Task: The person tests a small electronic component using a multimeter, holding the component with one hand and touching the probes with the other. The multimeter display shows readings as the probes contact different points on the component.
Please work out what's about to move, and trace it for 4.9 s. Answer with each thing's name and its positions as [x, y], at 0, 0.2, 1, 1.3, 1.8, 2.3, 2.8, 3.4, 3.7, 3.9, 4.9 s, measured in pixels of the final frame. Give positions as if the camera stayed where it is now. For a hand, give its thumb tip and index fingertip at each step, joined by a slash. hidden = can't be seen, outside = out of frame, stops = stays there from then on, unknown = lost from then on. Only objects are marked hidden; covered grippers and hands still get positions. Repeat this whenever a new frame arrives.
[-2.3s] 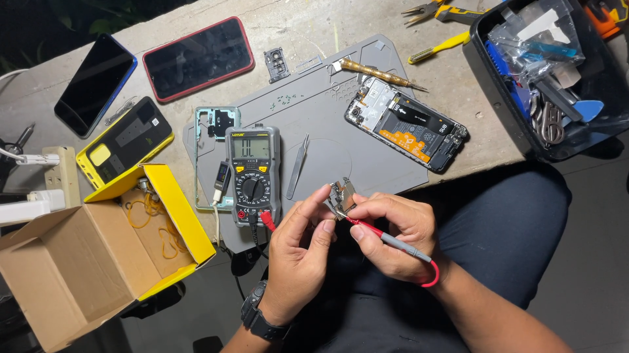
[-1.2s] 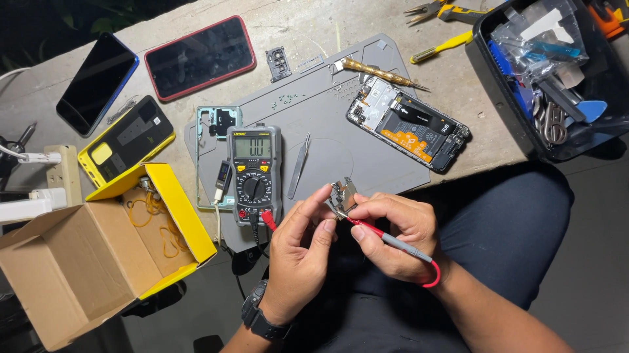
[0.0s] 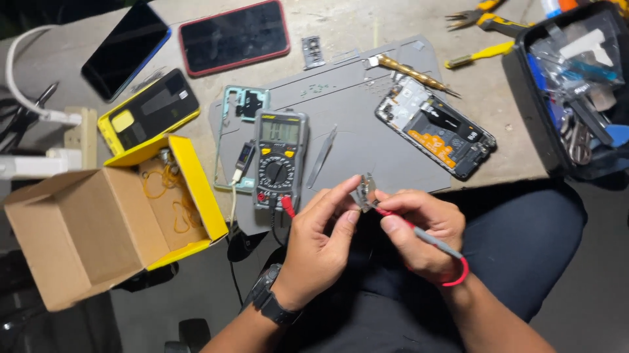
small phone circuit board: [365, 192] [359, 199] [355, 205] [354, 205] [352, 205] [357, 202] [366, 199] [364, 201] [362, 201] [362, 196] [371, 190]
red and gray multimeter probe: [421, 233] [431, 227] [426, 223] [425, 226] [422, 226] [424, 226] [435, 226] [432, 227] [427, 231] [424, 234] [427, 225]
right hand: [386, 219]/[380, 207] [402, 211]/[398, 200] [405, 209]/[400, 197] [401, 211]/[397, 197] [399, 214]/[394, 200] [399, 213]/[394, 200] [409, 211]/[403, 197] [406, 212]/[401, 200] [398, 216]/[393, 203] [393, 219]/[387, 207] [387, 214]/[383, 204]

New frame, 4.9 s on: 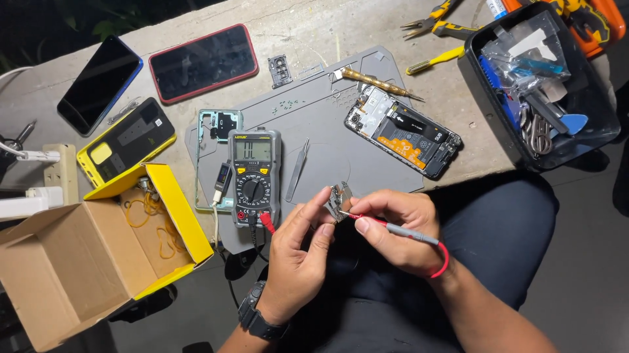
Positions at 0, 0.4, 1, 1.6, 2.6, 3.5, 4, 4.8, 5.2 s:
small phone circuit board: [339, 200] [339, 200] [339, 200] [340, 200] [339, 200] [339, 199] [337, 200] [333, 213] [334, 213]
red and gray multimeter probe: [396, 229] [395, 226] [394, 227] [395, 227] [393, 226] [393, 226] [392, 226] [408, 215] [408, 216]
right hand: [358, 222]/[353, 213] [357, 223]/[350, 216] [356, 223]/[350, 217] [357, 223]/[350, 216] [357, 222]/[350, 216] [355, 221]/[349, 213] [356, 221]/[348, 212] [385, 207]/[373, 195] [383, 209]/[372, 196]

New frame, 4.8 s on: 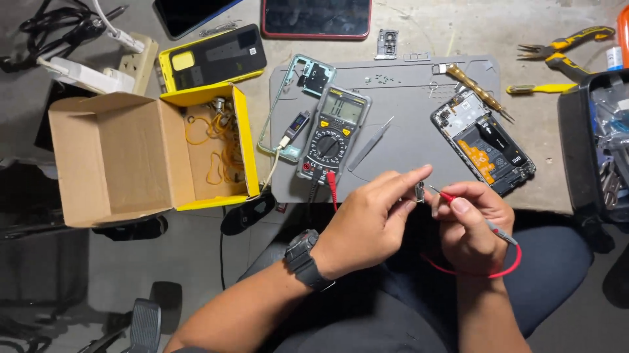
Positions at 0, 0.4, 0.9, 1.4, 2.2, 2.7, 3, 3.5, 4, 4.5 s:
red and gray multimeter probe: [480, 219] [479, 220] [476, 224] [464, 230] [462, 230] [462, 229] [460, 229] [459, 228] [459, 227] [468, 227]
left hand: [409, 201]/[432, 169] [410, 200]/[430, 169] [409, 202]/[428, 169] [405, 203]/[420, 170] [404, 204]/[417, 171] [406, 204]/[417, 171] [405, 203]/[416, 170] [406, 204]/[417, 171] [404, 203]/[416, 170] [408, 202]/[423, 171]
right hand: [457, 204]/[448, 190] [455, 205]/[446, 191] [447, 205]/[442, 196] [431, 213]/[427, 204] [429, 214]/[425, 204] [429, 211]/[426, 201] [426, 212]/[425, 202] [427, 210]/[424, 200] [426, 210]/[424, 200] [435, 210]/[432, 199]

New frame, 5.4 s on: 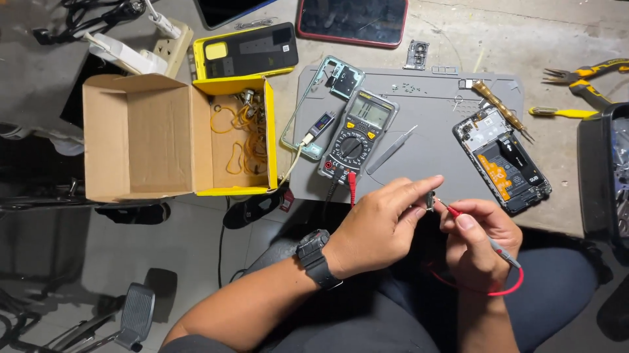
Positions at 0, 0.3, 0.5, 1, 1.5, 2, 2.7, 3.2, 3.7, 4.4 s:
small phone circuit board: [430, 200] [432, 200] [431, 200] [434, 201] [434, 202] [432, 200] [450, 193] stops
right hand: [462, 218]/[455, 206] [463, 219]/[456, 206] [464, 220]/[457, 206] [467, 218]/[461, 206] [469, 220]/[462, 206] [465, 218]/[458, 206] [452, 220]/[449, 210] [455, 221]/[452, 216] [448, 221]/[447, 212] [445, 221]/[443, 212]

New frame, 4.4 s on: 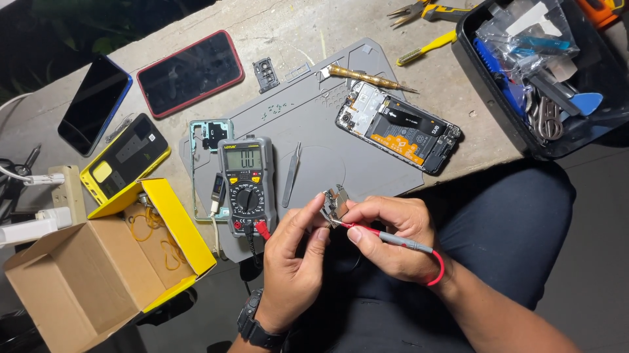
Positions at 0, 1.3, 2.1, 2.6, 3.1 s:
small phone circuit board: [334, 204] [324, 221] [324, 221] [321, 222] [334, 207]
red and gray multimeter probe: [387, 237] [405, 228] [402, 230] [401, 232] [393, 238]
right hand: [350, 231]/[344, 223] [375, 217]/[368, 206] [373, 219]/[366, 206] [371, 221]/[365, 210] [357, 227]/[349, 221]

